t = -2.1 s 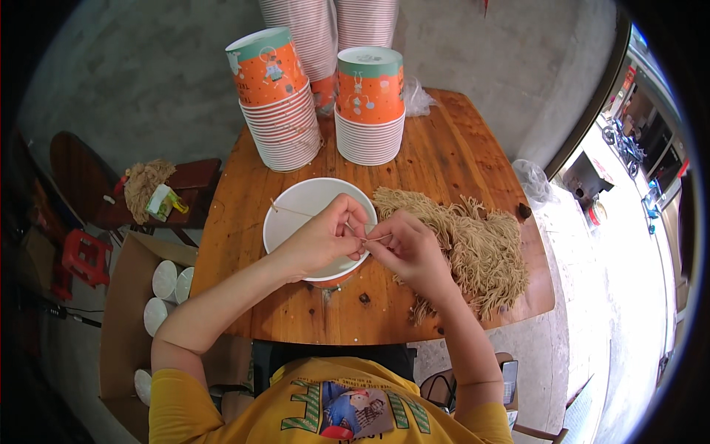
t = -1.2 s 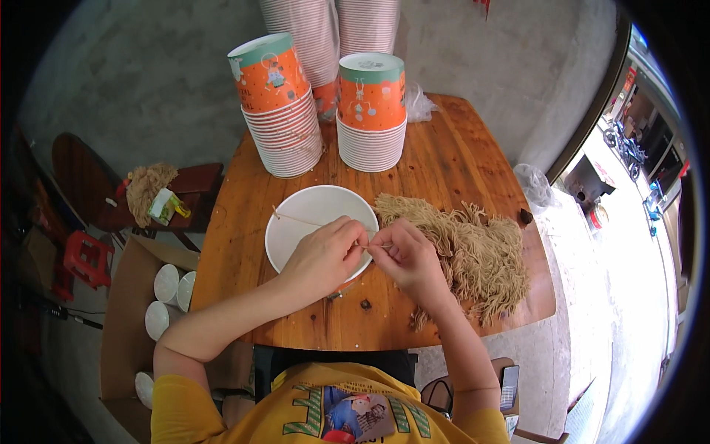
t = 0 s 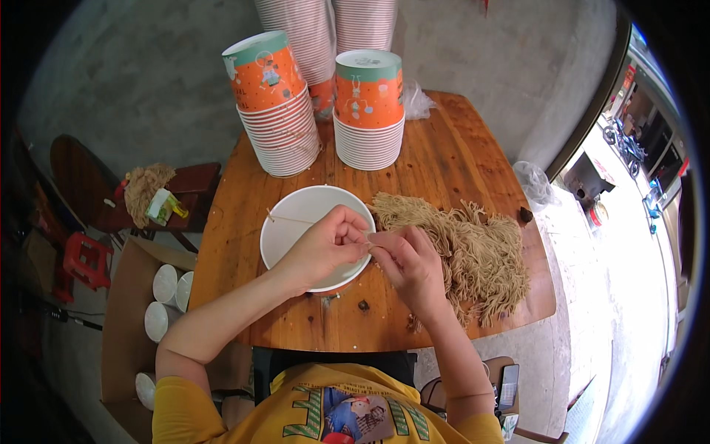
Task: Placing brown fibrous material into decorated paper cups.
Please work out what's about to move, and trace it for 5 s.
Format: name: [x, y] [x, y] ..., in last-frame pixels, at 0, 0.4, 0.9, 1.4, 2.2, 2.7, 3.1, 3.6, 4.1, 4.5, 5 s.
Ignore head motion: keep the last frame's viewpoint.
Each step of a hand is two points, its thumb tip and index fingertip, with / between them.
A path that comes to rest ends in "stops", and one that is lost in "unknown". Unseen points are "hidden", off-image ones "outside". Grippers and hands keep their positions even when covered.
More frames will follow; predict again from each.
left hand: [365, 251]/[365, 229] [365, 248]/[365, 229] [361, 253]/[362, 244] [363, 251]/[361, 251] [363, 243]/[359, 245] [358, 241]/[354, 243] [359, 243]/[356, 245] [358, 242]/[354, 244] [359, 243]/[357, 241] [363, 252]/[364, 244] [362, 248]/[357, 247]
right hand: [379, 250]/[381, 237] [375, 253]/[380, 246] [375, 252]/[382, 245] [375, 254]/[381, 247] [362, 255]/[368, 239] [374, 255]/[382, 248] [372, 261]/[387, 244] [376, 260]/[384, 252] [385, 254]/[391, 249] [375, 258]/[380, 244] [380, 260]/[380, 254]

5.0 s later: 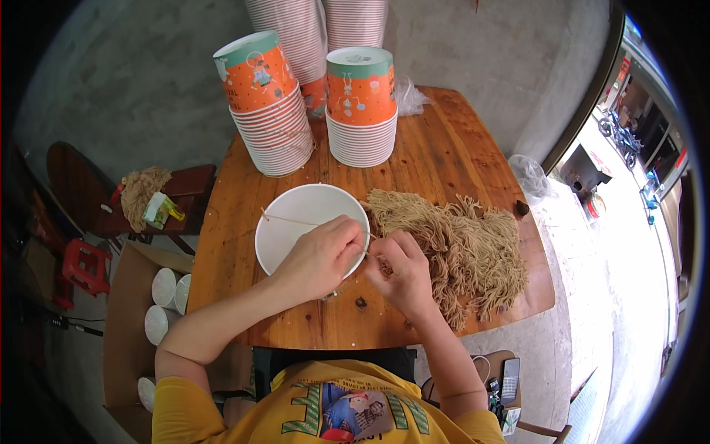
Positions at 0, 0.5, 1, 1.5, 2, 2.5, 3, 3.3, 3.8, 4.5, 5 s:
orange decorated paper cup: [313, 239] [309, 236] [287, 223] [295, 229] [267, 250] [226, 26] [252, 66] [256, 72] stops
orange decorated paper cup: [361, 89] [361, 89] [361, 89] [361, 89] [361, 89] [361, 89] [361, 89] [356, 89] [355, 82] [338, 72] [287, 228]
brown twine strand: [315, 225] [328, 213] [303, 210] [333, 202] hidden hidden hidden hidden hidden hidden hidden
left hand: [357, 246]/[352, 245] [340, 284]/[327, 276] [321, 255]/[314, 253] [304, 270]/[299, 274] [250, 203]/[256, 198] [161, 11]/[201, 4] [215, 53]/[230, 56] [234, 95]/[237, 86] [269, 170]/[262, 152] [308, 141]/[308, 106] [299, 278]/[300, 269]
right hand: [376, 258]/[376, 251] [385, 233]/[380, 223] [326, 242]/[322, 232] [354, 222]/[341, 206] [328, 310]/[328, 250] [286, 14]/[294, 3] [276, 48]/[279, 60] [325, 72]/[342, 59] [345, 55]/[351, 47] [420, 62]/[424, 63] [414, 199]/[417, 199]

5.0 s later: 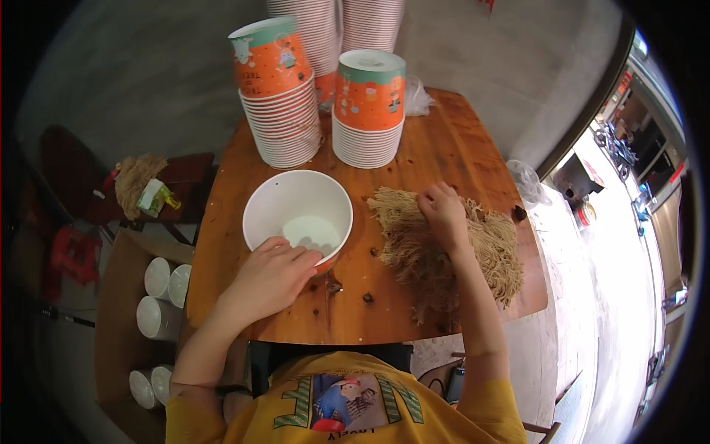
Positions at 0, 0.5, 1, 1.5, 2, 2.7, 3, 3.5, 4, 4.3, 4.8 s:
brown twine strand: hidden [343, 243] [390, 290] [395, 290] [392, 283] [368, 258] [357, 246] [339, 226] [331, 234] [333, 238] [354, 219]
left hand: [310, 273]/[311, 264] [292, 281]/[295, 248] [301, 293]/[302, 286] [313, 296]/[303, 291] [309, 258]/[316, 240] [310, 260]/[320, 242] [323, 252]/[322, 255] [326, 222]/[324, 226] [330, 237]/[337, 234] [336, 238]/[343, 236] [345, 233]/[348, 243]
right hand: [420, 199]/[422, 199] [362, 230]/[358, 236] [321, 292]/[321, 290] [321, 293]/[319, 291] [329, 260]/[336, 260] [324, 256]/[332, 253] [334, 261]/[339, 256] [347, 237]/[349, 226] [336, 233]/[335, 224] [325, 217]/[319, 212] [363, 223]/[363, 219]

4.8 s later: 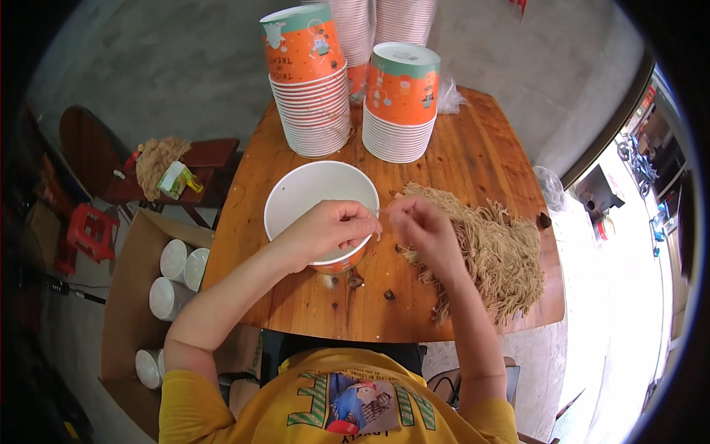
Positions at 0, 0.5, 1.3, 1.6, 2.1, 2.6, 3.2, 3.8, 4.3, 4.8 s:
brown twine strand: [382, 212] [388, 218] [373, 225] [379, 231] [374, 232] [374, 233] [374, 235] [382, 232] [381, 232] [400, 256]
left hand: [372, 227]/[373, 236] [374, 229]/[374, 238] [370, 240]/[376, 219] [370, 237]/[377, 211] [368, 241]/[381, 214] [371, 240]/[380, 216] [366, 237]/[365, 232] [375, 236]/[374, 218] stops
right hand: [391, 217]/[390, 213] [375, 246]/[386, 245] [381, 238]/[388, 227] [382, 232]/[386, 225] [380, 238]/[386, 234] [381, 237]/[387, 234] [381, 240]/[388, 237] [387, 238]/[393, 234] [390, 237]/[390, 230] [397, 231]/[388, 233]

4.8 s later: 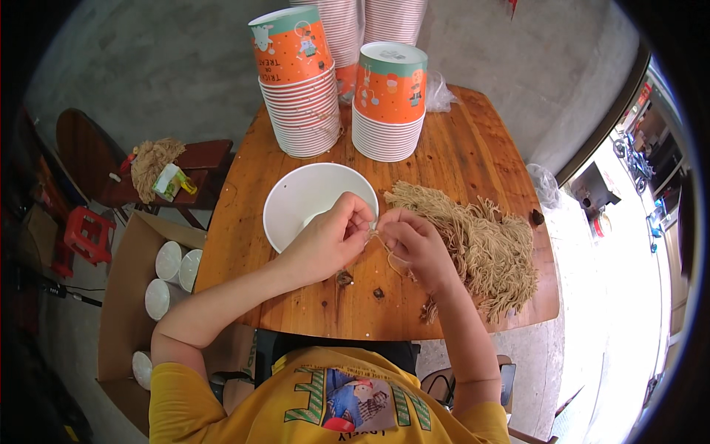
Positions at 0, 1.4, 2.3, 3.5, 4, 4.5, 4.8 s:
orange decorated paper cup: [321, 216] [321, 216] [322, 216] [329, 212] [330, 208] [340, 216] [321, 230]
brown twine strand: [388, 254] [389, 254] [372, 240] [348, 227] [358, 218] [360, 198] [369, 189]
left hand: [366, 236]/[365, 221] [360, 234]/[360, 221] [359, 230]/[353, 220] [348, 239]/[344, 243] [325, 253]/[318, 253] [287, 224]/[286, 224] [275, 209]/[286, 204]
right hand: [385, 229]/[376, 231] [386, 232]/[385, 233] [380, 248]/[385, 242] [352, 220]/[361, 213] [362, 206]/[377, 199] [420, 169]/[404, 168] [461, 175]/[452, 166]

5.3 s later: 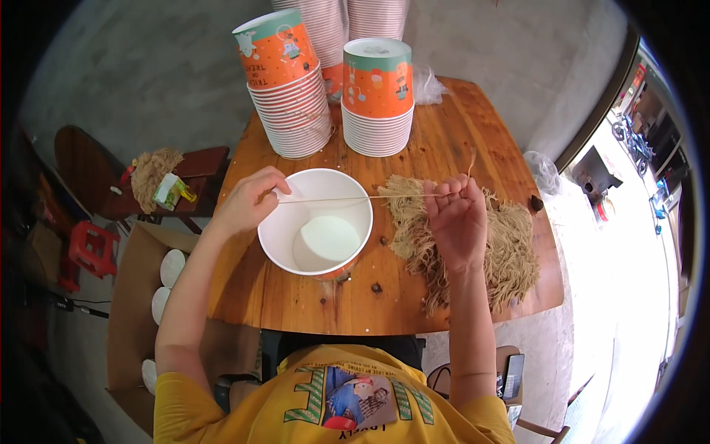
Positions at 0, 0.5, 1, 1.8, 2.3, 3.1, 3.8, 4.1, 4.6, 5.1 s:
orange decorated paper cup: [315, 224] [318, 219] [301, 222] stops
brown twine strand: [375, 196] [357, 219] [323, 208] [320, 215] [356, 224] [302, 214] [321, 208] [313, 211] [314, 210] [316, 203]
left hand: [270, 197]/[283, 192] [360, 254]/[355, 236] [315, 247]/[334, 215] [326, 249]/[343, 225] [330, 234]/[325, 233] [349, 230]/[351, 231] [356, 243]/[360, 246] [356, 240]/[357, 246] [355, 242]/[355, 244] [350, 241]/[352, 239]
right hand: [473, 181]/[464, 188] [392, 220]/[393, 223] [350, 240]/[353, 238] [351, 242]/[356, 241] [367, 254]/[373, 248] [362, 261]/[362, 254] [360, 224]/[361, 219] [365, 254]/[373, 244] [368, 245]/[375, 240] [360, 252]/[363, 246]

